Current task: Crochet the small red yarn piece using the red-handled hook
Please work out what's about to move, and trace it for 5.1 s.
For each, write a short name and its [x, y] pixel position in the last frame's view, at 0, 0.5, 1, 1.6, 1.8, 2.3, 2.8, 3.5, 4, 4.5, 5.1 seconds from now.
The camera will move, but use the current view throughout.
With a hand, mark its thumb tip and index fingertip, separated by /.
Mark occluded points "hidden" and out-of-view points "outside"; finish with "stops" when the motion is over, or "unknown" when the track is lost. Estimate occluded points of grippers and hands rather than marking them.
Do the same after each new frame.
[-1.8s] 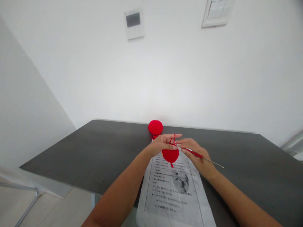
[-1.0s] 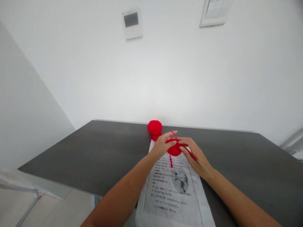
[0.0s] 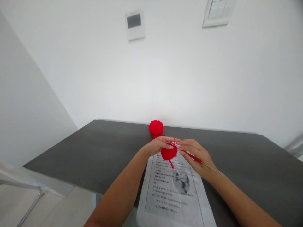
small red crocheted piece: [169, 152] [166, 148] [165, 148] [161, 146] [161, 147] [163, 149] [169, 152] [171, 151] [171, 152] [170, 152] [172, 154]
red-handled crochet hook: [197, 160] [197, 160] [198, 160] [198, 159] [199, 158] [201, 152] [201, 155] [201, 153] [204, 150] [204, 153] [198, 155]
left hand: [175, 149]/[181, 142] [172, 145]/[176, 137] [172, 145]/[176, 137] [168, 146]/[174, 141] [168, 146]/[173, 142] [170, 147]/[172, 144] [174, 147]/[171, 143] [176, 147]/[178, 139] [176, 146]/[176, 141] stops
right hand: [183, 152]/[177, 150] [183, 152]/[177, 149] [183, 152]/[176, 148] [183, 154]/[177, 151] [184, 153]/[178, 151] [185, 148]/[180, 148] [184, 148]/[180, 147] [185, 146]/[180, 147] [188, 144]/[183, 147] [187, 146]/[182, 150] [183, 149]/[179, 151]

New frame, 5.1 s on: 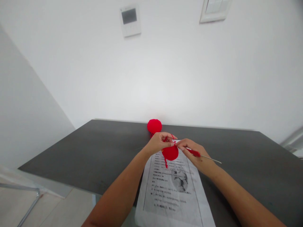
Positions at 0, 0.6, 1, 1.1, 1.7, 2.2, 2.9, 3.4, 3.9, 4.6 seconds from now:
small red crocheted piece: [170, 153] [172, 148] [174, 147] [175, 146] [174, 149] [169, 146] [168, 148] [168, 149] stops
red-handled crochet hook: [196, 153] [193, 156] [191, 158] [190, 158] [190, 156] [191, 153] [192, 155] [196, 149] [195, 152] [198, 149]
left hand: [176, 146]/[176, 141] [176, 142]/[175, 133] [176, 140]/[176, 134] [176, 139]/[176, 134] [176, 142]/[175, 132] [169, 141]/[172, 133] [170, 144]/[172, 139] [170, 145]/[172, 141] [173, 148]/[175, 142] [172, 138]/[174, 136]
right hand: [181, 148]/[178, 150] [180, 149]/[175, 146] [180, 149]/[174, 145] [179, 149]/[174, 145] [179, 148]/[175, 146] [180, 147]/[174, 145] [180, 149]/[173, 149] [181, 145]/[178, 147] [181, 148]/[175, 147] [183, 144]/[178, 145]

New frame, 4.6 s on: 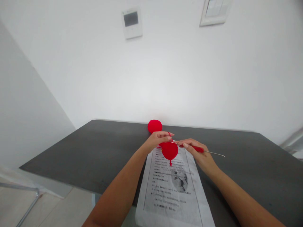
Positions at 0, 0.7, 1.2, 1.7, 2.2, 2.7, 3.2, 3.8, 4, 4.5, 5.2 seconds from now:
small red crocheted piece: [170, 151] [173, 152] [176, 151] [171, 153] [164, 147] [161, 146] [159, 145] [165, 149] [167, 151] [169, 149] [169, 150]
red-handled crochet hook: [198, 149] [193, 156] [190, 158] [195, 155] [197, 153] [198, 153] [198, 153] [200, 150] [198, 153] [198, 153] [202, 149]
left hand: [172, 138]/[174, 137] [178, 147]/[178, 131] [179, 143]/[179, 135] [174, 148]/[180, 139] [169, 144]/[177, 134] [169, 143]/[175, 134] [166, 144]/[174, 138] [171, 146]/[175, 138] [173, 148]/[177, 138] [177, 148]/[179, 136] [175, 143]/[176, 137]

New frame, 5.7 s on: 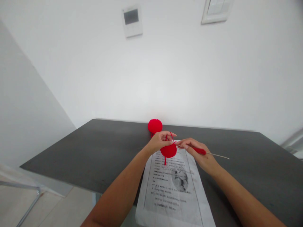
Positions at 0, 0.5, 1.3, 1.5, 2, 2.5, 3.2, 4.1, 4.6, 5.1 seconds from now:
small red crocheted piece: [169, 150] [169, 151] [169, 149] [171, 151] [173, 149] [177, 147] [171, 145] [170, 148] [169, 149] [170, 152]
red-handled crochet hook: [201, 151] [196, 154] [196, 149] [194, 151] [193, 156] [192, 158] [192, 154] [196, 151] [199, 149] [196, 156]
left hand: [176, 144]/[176, 137] [174, 144]/[176, 138] [172, 142]/[176, 137] [174, 143]/[177, 139] [177, 142]/[175, 131] [179, 140]/[178, 134] [172, 140]/[173, 129] [172, 143]/[175, 135] [172, 144]/[174, 138] [174, 148]/[178, 138]
right hand: [184, 145]/[180, 148] [181, 147]/[178, 150] [181, 143]/[180, 147] [180, 144]/[178, 148] [179, 147]/[177, 144] [180, 147]/[175, 145] [180, 147]/[176, 145] [183, 146]/[179, 147] [183, 146]/[180, 148] [181, 151]/[176, 150]

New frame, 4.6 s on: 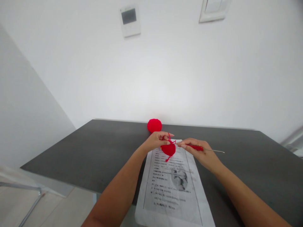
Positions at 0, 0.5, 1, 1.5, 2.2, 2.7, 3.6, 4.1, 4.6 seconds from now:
small red crocheted piece: [169, 148] [169, 152] [172, 149] [172, 149] [174, 150] [175, 151] [162, 149] stops
red-handled crochet hook: [198, 148] [195, 156] [201, 148] [199, 149] [191, 155] [194, 155] [198, 155] [200, 154] [201, 150]
left hand: [172, 144]/[174, 138] [173, 148]/[178, 137] [170, 137]/[171, 138] [177, 144]/[174, 127] [179, 142]/[170, 124] [177, 144]/[174, 130] [166, 145]/[174, 130] [165, 146]/[175, 133] [166, 146]/[174, 134]

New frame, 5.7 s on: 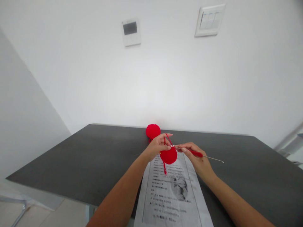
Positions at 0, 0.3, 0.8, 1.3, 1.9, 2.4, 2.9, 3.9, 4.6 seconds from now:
small red crocheted piece: [169, 155] [168, 155] [167, 155] [171, 156] [175, 154] [170, 154] [166, 154] [168, 157] [171, 155]
red-handled crochet hook: [197, 154] [199, 151] [199, 155] [192, 164] [187, 164] [187, 161] [193, 157] [194, 165] [191, 163]
left hand: [173, 148]/[173, 136] [172, 149]/[172, 137] [173, 149]/[171, 137] [175, 149]/[171, 132] [176, 146]/[170, 135] [172, 148]/[168, 130] [169, 149]/[168, 133] [175, 153]/[177, 136] [178, 150]/[174, 134]
right hand: [182, 148]/[179, 148] [184, 146]/[180, 148] [182, 150]/[179, 152] [178, 155]/[176, 152] [178, 153]/[174, 150] [177, 154]/[173, 152] [179, 152]/[176, 153] [180, 157]/[174, 155] [179, 154]/[175, 152]

